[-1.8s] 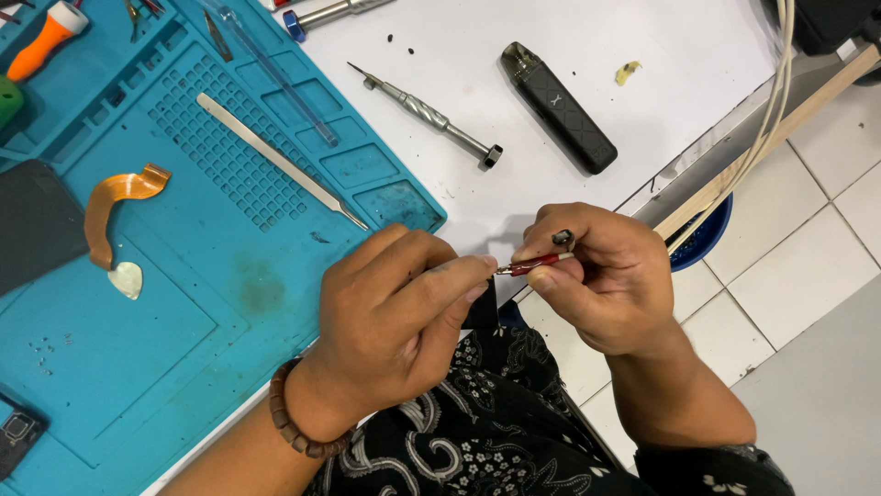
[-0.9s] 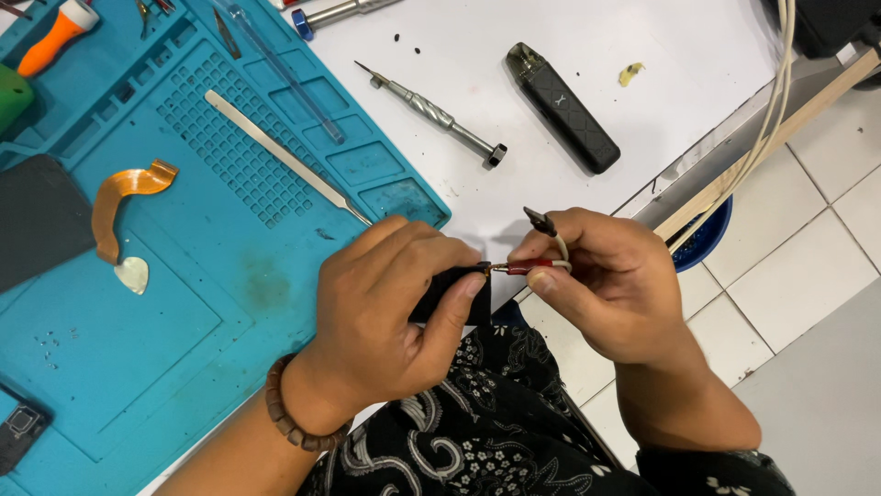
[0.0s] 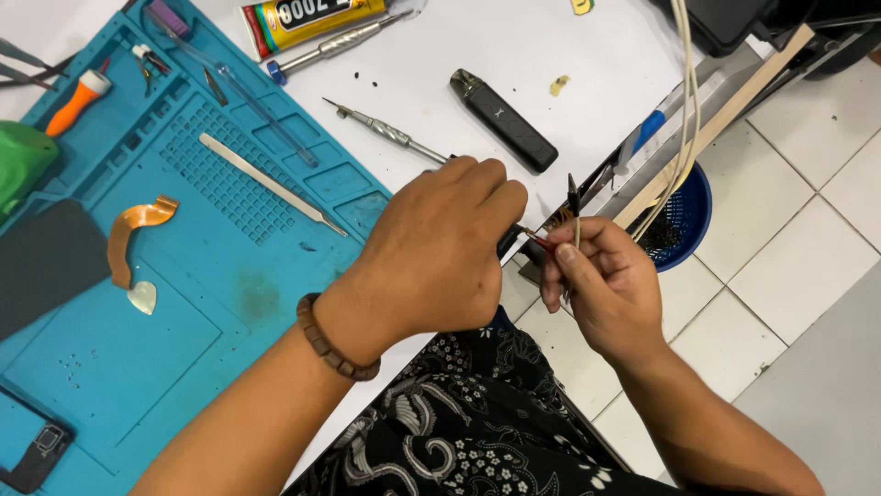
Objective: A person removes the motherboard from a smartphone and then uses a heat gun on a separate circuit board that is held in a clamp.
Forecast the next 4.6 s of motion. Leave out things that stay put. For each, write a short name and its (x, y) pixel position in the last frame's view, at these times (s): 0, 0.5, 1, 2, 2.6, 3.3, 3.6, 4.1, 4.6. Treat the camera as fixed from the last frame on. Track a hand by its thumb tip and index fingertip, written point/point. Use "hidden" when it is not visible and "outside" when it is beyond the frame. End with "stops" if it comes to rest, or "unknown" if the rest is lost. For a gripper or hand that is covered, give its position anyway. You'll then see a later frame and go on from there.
black phone battery: (507, 240) (503, 190) (476, 193) stops
red alligator clip lead: (542, 242) (534, 246) (538, 248) (534, 247) (531, 244) (531, 242) (530, 242) (528, 238) (522, 241)
black alligator clip lead: (573, 198) (563, 208) (564, 210) (560, 204) (558, 201) (557, 201) (556, 201) (587, 207) (561, 229)
left hand: (473, 257)/(495, 237) (514, 213)/(525, 212) (556, 285)/(520, 284) (542, 266)/(515, 283) (539, 264)/(513, 285) (534, 262)/(512, 283) (534, 262)/(512, 283) (534, 261)/(510, 283) (527, 261)/(504, 292)
right hand: (562, 254)/(551, 249) (547, 264)/(543, 262) (546, 263)/(547, 259) (540, 239)/(540, 231) (536, 234)/(538, 228) (538, 231)/(539, 229) (538, 231)/(538, 228) (610, 223)/(582, 213) (569, 235)/(557, 244)

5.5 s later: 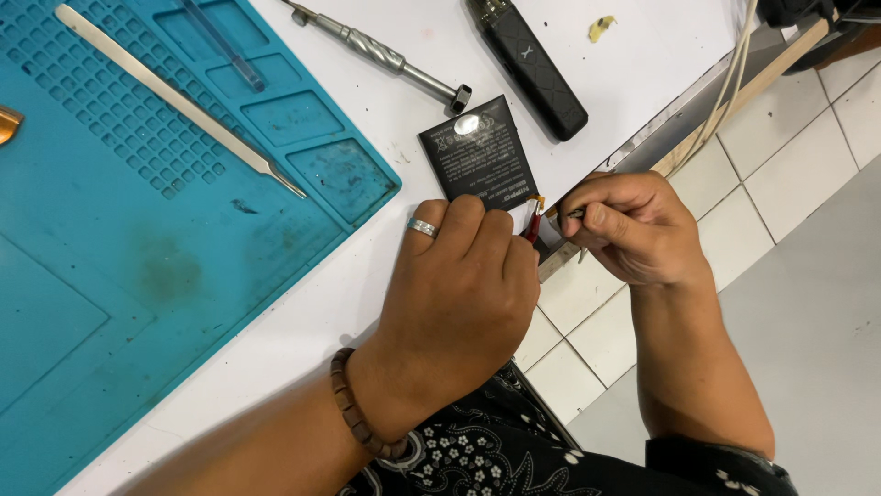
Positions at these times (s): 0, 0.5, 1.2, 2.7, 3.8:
left hand: (503, 246)/(504, 297) (505, 248)/(503, 297) (510, 244)/(504, 297) (543, 249)/(511, 285) (533, 242)/(509, 287)

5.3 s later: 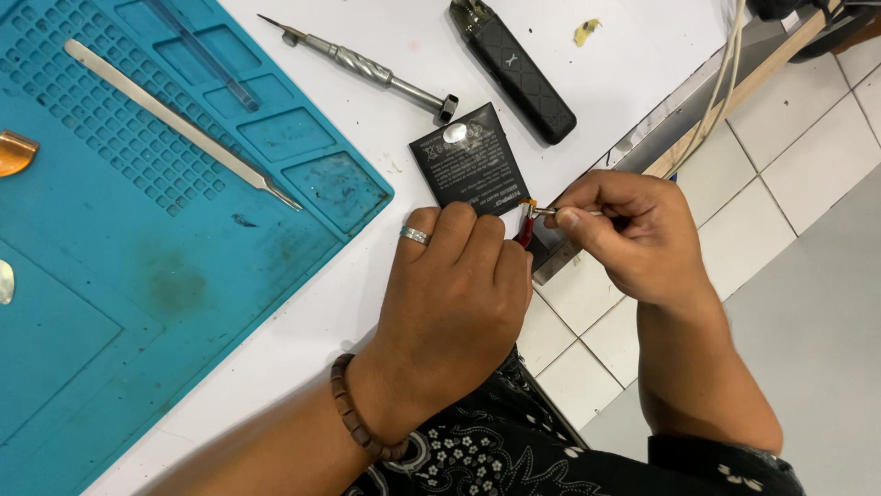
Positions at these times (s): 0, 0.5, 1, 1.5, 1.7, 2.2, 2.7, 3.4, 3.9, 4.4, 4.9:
black phone battery: (469, 163) (469, 163) (469, 163) (476, 168) (474, 166) (478, 166) (478, 169) (485, 190) (488, 192) (490, 194) (488, 174)
red alligator clip lead: (524, 231) (533, 233) (546, 230) stops
black alligator clip lead: (549, 212) (557, 213) (573, 215) (584, 220) (585, 225) (585, 225) (572, 227) (587, 209) (592, 201) (586, 207) (585, 219)
left hand: (515, 242)/(499, 297) (537, 258)/(504, 293) (554, 267)/(518, 272) (513, 235)/(513, 179) (507, 233)/(511, 181) (505, 241)/(510, 194) (509, 235)/(517, 187) (518, 245)/(518, 199) (523, 248)/(536, 191) (531, 247)/(553, 205) (577, 256)/(567, 211)
right hand: (564, 219)/(561, 233) (570, 213)/(561, 231) (576, 219)/(560, 218) (594, 216)/(572, 207) (648, 176)/(631, 167) outside (564, 235)/(547, 229) (579, 216)/(560, 225) (587, 215)/(565, 218) (590, 225)/(569, 209) (582, 235)/(568, 230)

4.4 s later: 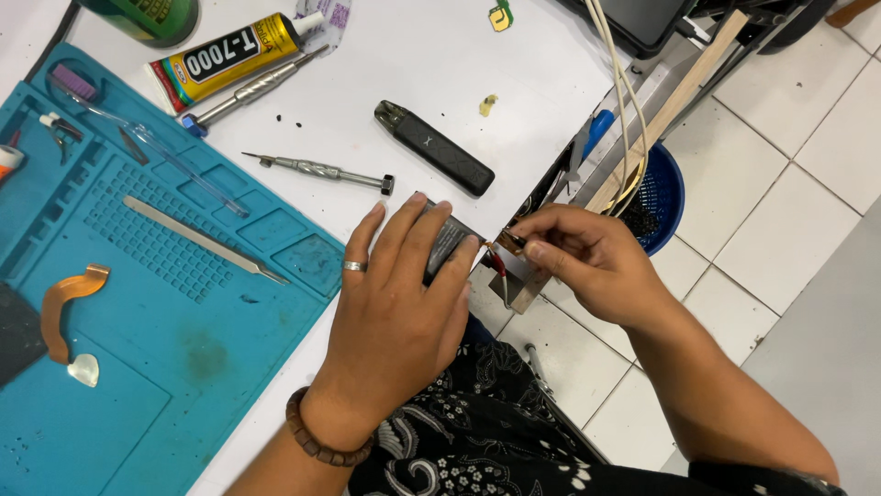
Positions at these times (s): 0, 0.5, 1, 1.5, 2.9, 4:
black phone battery: (443, 245) (431, 232) stops
left hand: (466, 286)/(474, 249) (491, 289)/(477, 254) (512, 303)/(492, 283) (506, 308)/(488, 272) stops
right hand: (530, 256)/(515, 245) (523, 267)/(515, 264) (516, 272)/(513, 269) (518, 268)/(516, 265) (513, 270)/(512, 264) (512, 268)/(510, 260)

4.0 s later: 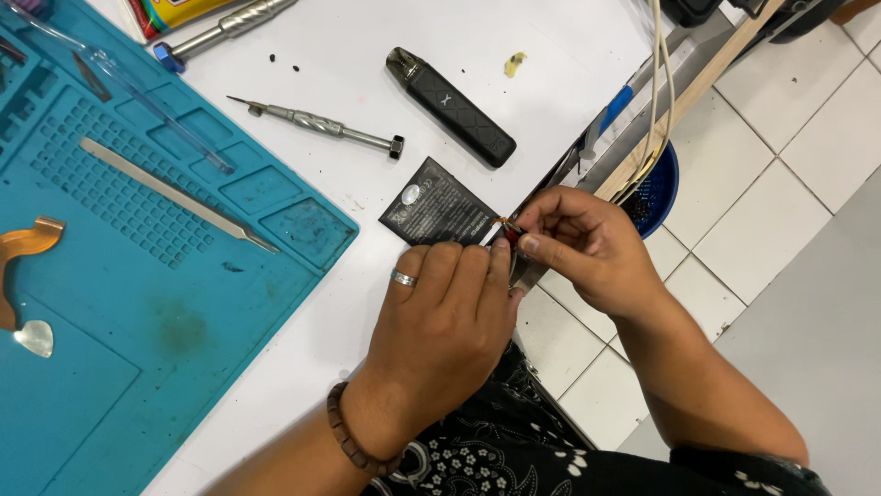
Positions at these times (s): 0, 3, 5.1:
left hand: (524, 289)/(507, 250) (448, 283)/(435, 213) (457, 287)/(448, 219)

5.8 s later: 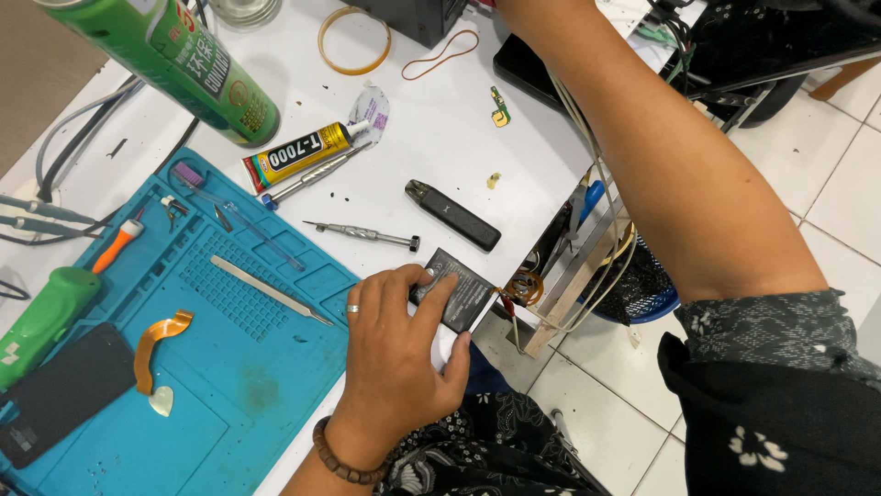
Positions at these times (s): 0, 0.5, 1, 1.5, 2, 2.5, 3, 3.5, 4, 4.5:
left hand: (463, 340)/(454, 289) (467, 348)/(454, 293) (469, 350)/(454, 293) stops

